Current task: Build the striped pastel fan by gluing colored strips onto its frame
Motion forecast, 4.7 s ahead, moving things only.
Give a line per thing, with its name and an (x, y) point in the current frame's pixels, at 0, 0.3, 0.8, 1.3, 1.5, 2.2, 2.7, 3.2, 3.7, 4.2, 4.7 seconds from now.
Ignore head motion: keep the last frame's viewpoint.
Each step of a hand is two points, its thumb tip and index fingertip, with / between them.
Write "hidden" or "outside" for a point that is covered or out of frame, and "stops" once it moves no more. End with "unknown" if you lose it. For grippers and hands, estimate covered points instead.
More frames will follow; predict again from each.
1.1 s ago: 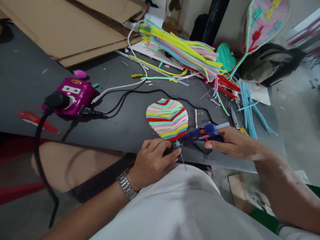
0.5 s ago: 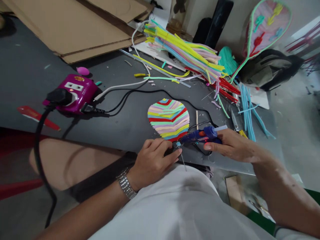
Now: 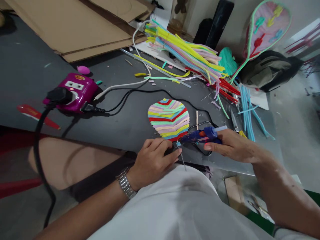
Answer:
blue hot glue gun: (204, 135) (204, 135) (204, 136) (217, 134) (256, 132) (267, 162) stops
short mint green pipe cleaner strip: (223, 107) (223, 107) (223, 107) (223, 107) (223, 107) (223, 107) (223, 107) (221, 100) (176, 138) (175, 147) (172, 156)
left hand: (176, 155)/(180, 151) (176, 155)/(180, 151) (176, 155)/(181, 151) (175, 155)/(180, 151) (175, 154)/(180, 151) (171, 153)/(180, 151) (149, 138)/(158, 133) (135, 133)/(143, 127) (160, 140)/(163, 135) (168, 148)/(168, 151) (174, 156)/(173, 154)
right hand: (201, 147)/(209, 151) (201, 148)/(210, 152) (203, 149)/(208, 152) (220, 147)/(214, 149) (262, 144)/(239, 141) (283, 164)/(276, 164) (252, 134)/(247, 133) (226, 105)/(222, 105) (193, 137)/(189, 141) (186, 147)/(184, 151) (185, 153)/(184, 160)

